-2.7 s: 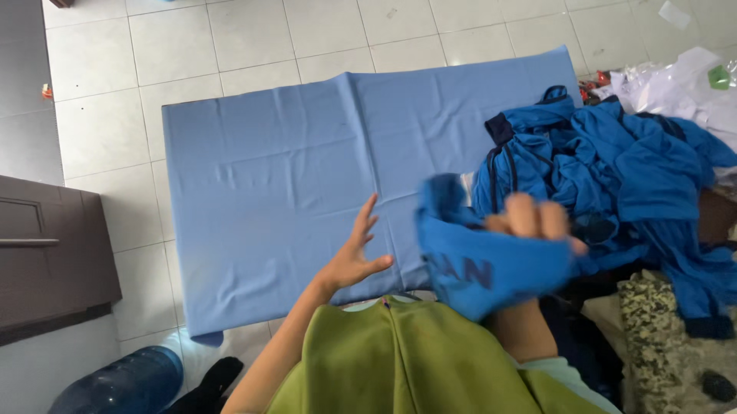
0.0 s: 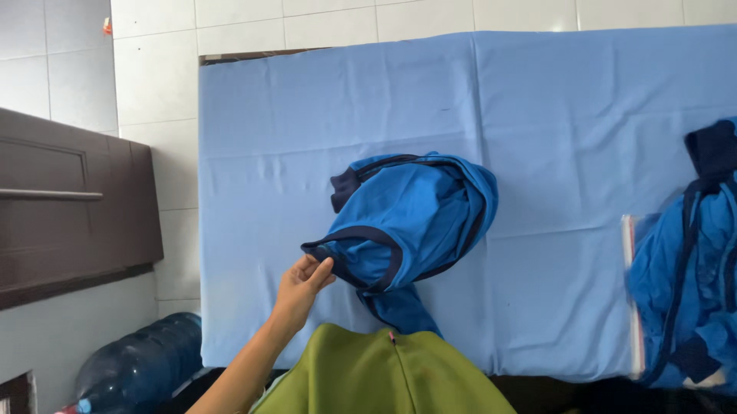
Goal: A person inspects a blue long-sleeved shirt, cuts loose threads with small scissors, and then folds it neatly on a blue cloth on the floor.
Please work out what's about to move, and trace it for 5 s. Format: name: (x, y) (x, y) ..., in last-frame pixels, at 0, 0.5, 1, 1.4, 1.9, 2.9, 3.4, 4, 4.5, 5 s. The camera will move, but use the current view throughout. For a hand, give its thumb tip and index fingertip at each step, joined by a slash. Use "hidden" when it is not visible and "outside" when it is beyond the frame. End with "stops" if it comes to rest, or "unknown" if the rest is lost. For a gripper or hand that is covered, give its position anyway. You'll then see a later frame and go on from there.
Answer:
blue long-sleeved shirt with navy trim: (409, 224) (402, 250) (390, 281) (390, 281) (380, 265) stops
small black thread snips: hidden hidden hidden hidden (436, 334) (386, 344) (398, 368) (379, 358) (371, 357) (398, 376)
left hand: (332, 267)/(331, 265) (332, 280)/(326, 258) (301, 335)/(279, 317) (260, 327)/(229, 299) (287, 285)/(289, 269) (346, 348)/(346, 341) (354, 360)/(354, 357) (350, 361)/(353, 363) (350, 366)/(352, 370) (347, 356)/(343, 344)

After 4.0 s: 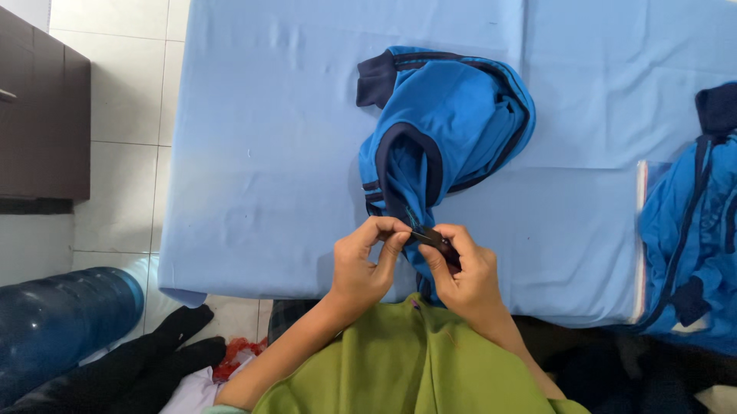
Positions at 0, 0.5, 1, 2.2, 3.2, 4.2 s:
blue long-sleeved shirt with navy trim: (443, 127) (443, 126) (442, 128) (442, 129) (442, 130) (437, 202)
small black thread snips: (433, 240) (428, 235) (461, 257) (452, 258) (436, 238) (452, 198)
left hand: (403, 236)/(406, 238) (405, 238)/(406, 244) (394, 235)/(391, 220) (421, 244)/(423, 237) (407, 237)/(413, 239) (467, 383)/(526, 365)
right hand: (425, 252)/(430, 246) (426, 245)/(429, 243) (420, 251)/(434, 249) (429, 239)/(430, 244) (424, 247)/(437, 240) (417, 224)/(404, 163)

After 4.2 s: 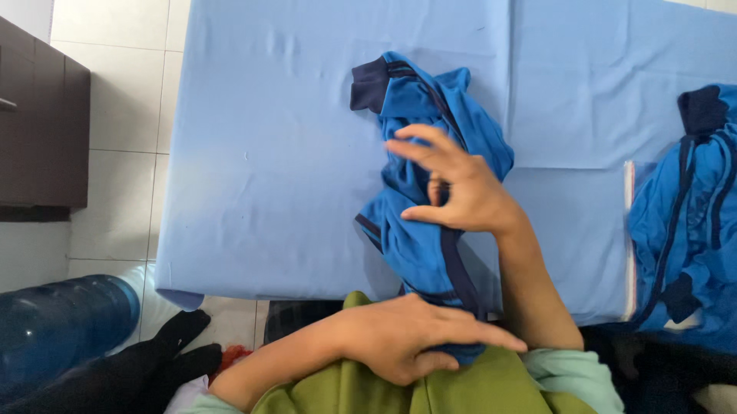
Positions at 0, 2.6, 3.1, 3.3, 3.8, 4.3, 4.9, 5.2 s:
blue long-sleeved shirt with navy trim: (428, 195) (326, 145) (354, 185) (346, 191) (342, 204) (334, 182) (355, 209) (361, 207)
small black thread snips: (442, 190) outside (563, 175) (514, 155) (432, 175) (503, 155) (548, 244) (610, 236)
right hand: (409, 216)/(396, 156) (697, 221)/(719, 222) (444, 279)/(433, 279) (470, 160)/(473, 148) (404, 197)/(393, 197) (446, 186)/(459, 172) (532, 249)/(527, 243) (578, 224)/(584, 226)

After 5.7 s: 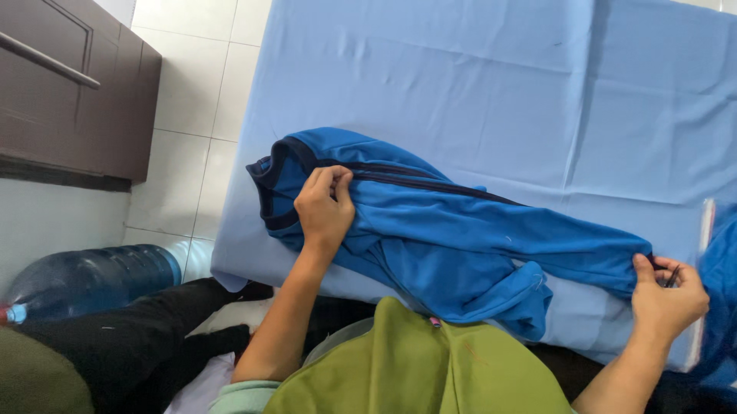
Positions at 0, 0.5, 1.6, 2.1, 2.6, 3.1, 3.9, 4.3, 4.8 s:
blue long-sleeved shirt with navy trim: (420, 230) (421, 225) (416, 227) (413, 230) (408, 231) stops
small black thread snips: (671, 278) (668, 269) (492, 267) (485, 263) (404, 245) (553, 281) (615, 295) (616, 356) (698, 300)
left hand: (345, 179)/(349, 182) (219, 169)/(229, 180) (322, 181)/(322, 177) (286, 214)/(297, 219) (207, 238)/(226, 259) (233, 235)/(216, 226) (464, 278)/(472, 208) (523, 245)/(526, 237) (482, 288)/(484, 291)
right hand: (643, 262)/(657, 269) (645, 257)/(664, 261) (464, 267)/(460, 268) (448, 268)/(451, 267) (397, 240)/(394, 247) (517, 282)/(510, 278) (590, 289)/(583, 292) (581, 352)/(585, 355) (665, 287)/(672, 284)

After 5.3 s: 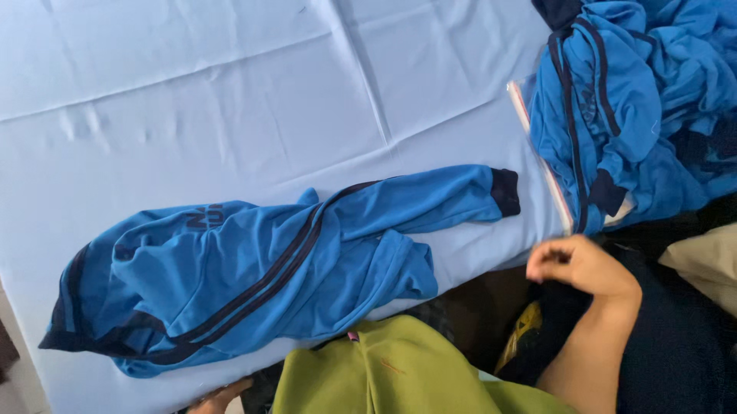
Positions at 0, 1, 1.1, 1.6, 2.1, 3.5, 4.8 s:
blue long-sleeved shirt with navy trim: (259, 276) (227, 266) (234, 262) (205, 256) (210, 257) (202, 252) (201, 255)
small black thread snips: (560, 256) (493, 197) (461, 198) (386, 226) (427, 318) (361, 250) (411, 285)
left hand: (250, 396)/(263, 384) outside outside (328, 272)/(325, 267) (314, 268)/(313, 276) (305, 261)/(310, 279) (304, 257)/(318, 277)
right hand: (533, 271)/(538, 282) (458, 203)/(463, 205) (428, 206)/(433, 209) (362, 233)/(367, 245) (404, 344)/(418, 353) (320, 258)/(328, 261) (369, 298)/(368, 286)

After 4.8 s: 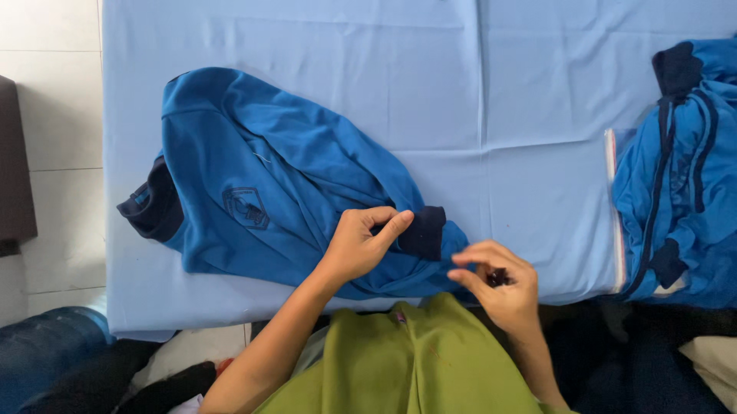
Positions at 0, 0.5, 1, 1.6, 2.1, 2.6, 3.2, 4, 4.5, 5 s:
blue long-sleeved shirt with navy trim: (288, 190) (295, 195) (283, 204) (303, 205) (289, 206) (297, 204) (299, 204) (303, 199) (293, 207) (292, 206)
small black thread snips: (497, 277) (449, 230) (434, 235) (354, 191) (298, 161) (347, 154) (371, 188) (388, 205) (468, 266) (475, 283)
left hand: (407, 219)/(410, 242) (311, 182)/(307, 167) (235, 170)/(239, 171) (265, 406)/(256, 397) (258, 183)/(260, 188) (254, 206)/(270, 211) (275, 217)/(249, 195) (274, 198)/(270, 194) (250, 209)/(257, 214) (266, 208)/(268, 199)
right hand: (450, 277)/(453, 266) (425, 229)/(427, 238) (395, 226)/(399, 213) (556, 87)/(575, 66) (289, 179)/(280, 164) (310, 178)/(316, 184) (343, 199)/(345, 184) (356, 209)/(359, 204) (440, 279)/(454, 291) (439, 295)/(460, 307)

